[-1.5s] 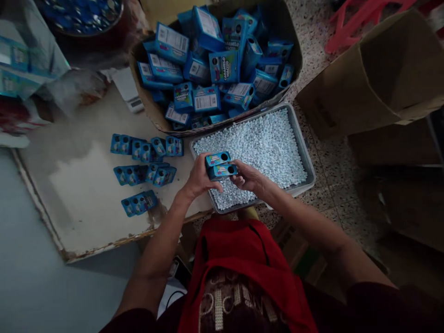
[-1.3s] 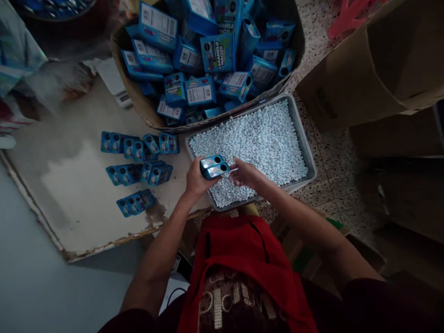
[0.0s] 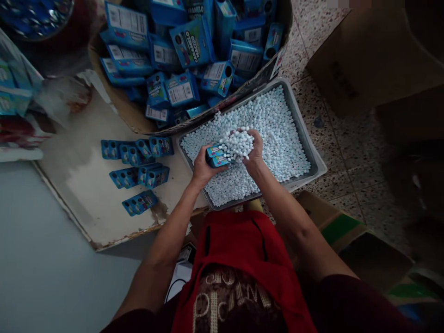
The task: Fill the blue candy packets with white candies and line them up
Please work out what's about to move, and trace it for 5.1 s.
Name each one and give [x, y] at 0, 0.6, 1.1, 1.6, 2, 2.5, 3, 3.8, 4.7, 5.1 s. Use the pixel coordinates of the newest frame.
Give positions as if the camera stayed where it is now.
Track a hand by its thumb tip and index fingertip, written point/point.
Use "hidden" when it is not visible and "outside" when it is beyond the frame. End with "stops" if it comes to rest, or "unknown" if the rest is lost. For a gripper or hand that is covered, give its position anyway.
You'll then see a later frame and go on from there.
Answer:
pair of blue candy packets: [218, 155] [215, 154] [207, 152] [225, 156] [216, 165] [212, 159] [219, 151] [214, 159] [212, 160] [212, 165]
left hand: [227, 168]/[213, 147] [223, 165]/[210, 147] [217, 162]/[203, 144] [222, 165]/[222, 150] [229, 171]/[217, 153] [218, 163]/[210, 148] [218, 162]/[216, 146] [225, 168]/[213, 150] [221, 170]/[207, 151] [221, 177]/[208, 156]
right hand: [245, 127]/[234, 132] [241, 121]/[226, 134] [234, 148]/[218, 145] [236, 146]/[233, 142] [256, 138]/[239, 139] [245, 144]/[228, 148] [221, 138]/[222, 137] [250, 121]/[235, 133] [242, 161]/[243, 142] [241, 159]/[239, 147]

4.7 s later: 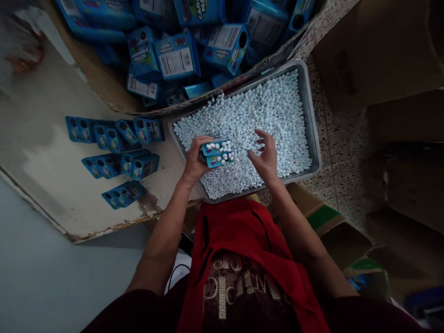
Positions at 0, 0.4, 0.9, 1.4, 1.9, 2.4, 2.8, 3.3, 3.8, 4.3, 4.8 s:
pair of blue candy packets: [216, 154] [217, 157] [174, 171] [138, 183] stops
blue candy packet: [178, 56] [178, 56] [178, 56] [170, 59] [197, 87] [223, 146] [219, 142] [205, 170] [169, 173] [178, 173] [178, 174]
blue candy packet: [143, 52] [143, 52] [143, 52] [143, 52] [139, 45] [176, 137] [195, 152] [195, 158] [161, 162] [171, 162] [172, 161]
right hand: [246, 154]/[249, 133] [244, 152]/[243, 139] [249, 138]/[248, 127] [194, 73]/[174, 40] [212, 119]/[199, 45] [243, 151]/[234, 134] [232, 159]/[231, 144] [220, 170]/[209, 166] [203, 125]/[194, 123] [212, 118]/[214, 110] [219, 116]/[223, 109]

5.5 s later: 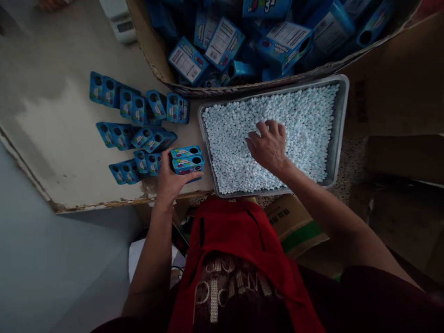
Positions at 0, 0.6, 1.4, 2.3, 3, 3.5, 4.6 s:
blue candy packet: [187, 165] [211, 162] [233, 142] [238, 153] [240, 152] [228, 145] [244, 154]
blue candy packet: [186, 153] [211, 151] [235, 132] [239, 141] [241, 141] [228, 135] [245, 142]
left hand: [202, 173]/[177, 152] [220, 172]/[204, 148] [229, 148]/[232, 130] [253, 158]/[239, 135] [249, 154]/[234, 132] [232, 157]/[221, 133] [255, 159]/[240, 134]
right hand: [244, 142]/[244, 139] [233, 173]/[228, 170] [275, 135]/[277, 123] [301, 136]/[272, 119] [308, 139]/[263, 126] [287, 123]/[272, 120] [319, 122]/[292, 126]

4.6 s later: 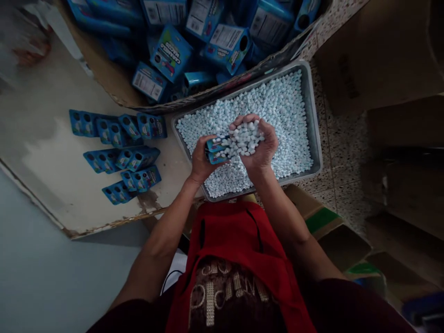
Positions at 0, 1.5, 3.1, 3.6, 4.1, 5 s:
blue candy packet: [218, 156] [178, 170] [197, 158] [138, 172] [98, 182] [98, 182]
blue candy packet: [216, 145] [181, 155] [202, 145] [139, 163] [82, 179] [82, 179]
blue candy packet: [171, 52] [171, 52] [171, 52] [171, 52] [171, 52] [141, 120]
left hand: [230, 160]/[211, 138] [190, 174]/[181, 153] [211, 163]/[192, 144] unknown
right hand: [265, 115]/[246, 123] [249, 132]/[246, 136] [242, 141]/[244, 139] [212, 103]/[219, 88] [181, 59]/[161, 38] [199, 159]/[210, 113]

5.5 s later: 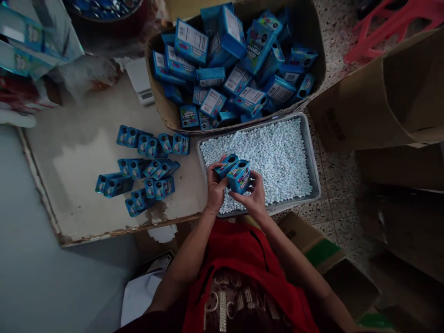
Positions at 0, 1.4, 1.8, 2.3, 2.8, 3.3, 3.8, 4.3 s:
blue candy packet: [225, 167] [217, 181] [228, 175] [243, 165] [240, 168] [244, 166] [232, 161] [237, 154]
blue candy packet: [239, 176] [214, 188] [228, 181] [241, 172] [239, 176] [243, 174] [230, 170] [233, 161]
left hand: [230, 176]/[222, 166] [217, 192]/[207, 181] [227, 188]/[220, 173] [244, 178]/[241, 160] [240, 180]/[239, 162] [241, 178]/[241, 159] [229, 174]/[229, 155] [229, 164]/[233, 152]
right hand: [229, 193]/[246, 173] [228, 160]/[224, 155] [258, 157]/[255, 146] [267, 155]/[256, 156] [282, 159]/[260, 157] [289, 157]/[261, 153] [278, 177]/[270, 167] [262, 170]/[264, 161]

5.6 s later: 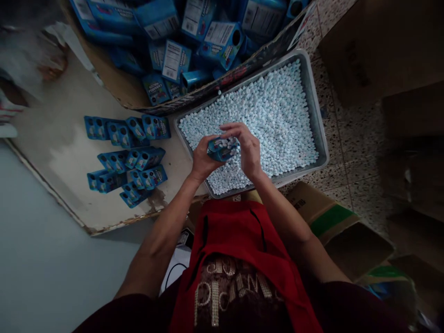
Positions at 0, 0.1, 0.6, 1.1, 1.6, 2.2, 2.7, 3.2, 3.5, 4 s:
blue candy packet: [219, 144] [215, 141] [223, 131] [219, 138] [216, 138] [203, 147] [207, 149] [197, 145] [158, 156] [148, 152]
blue candy packet: [222, 154] [220, 151] [225, 140] [221, 151] [221, 149] [208, 157] [212, 159] [205, 155] [170, 158] [161, 151]
left hand: [224, 159]/[217, 139] [220, 158]/[211, 138] [221, 145]/[219, 131] [224, 152]/[214, 131] [226, 157]/[213, 136] [214, 159]/[199, 143] [207, 160]/[200, 145] [213, 157]/[196, 141] [179, 156]/[155, 156] [161, 155]/[138, 155]
right hand: [244, 131]/[225, 138] [257, 120]/[240, 125] [226, 120]/[224, 119] [268, 128]/[262, 125] [254, 136]/[254, 135] [226, 129]/[233, 124] [212, 133]/[205, 145] [245, 142]/[247, 144] [227, 97]/[234, 92] [210, 61]/[220, 17]

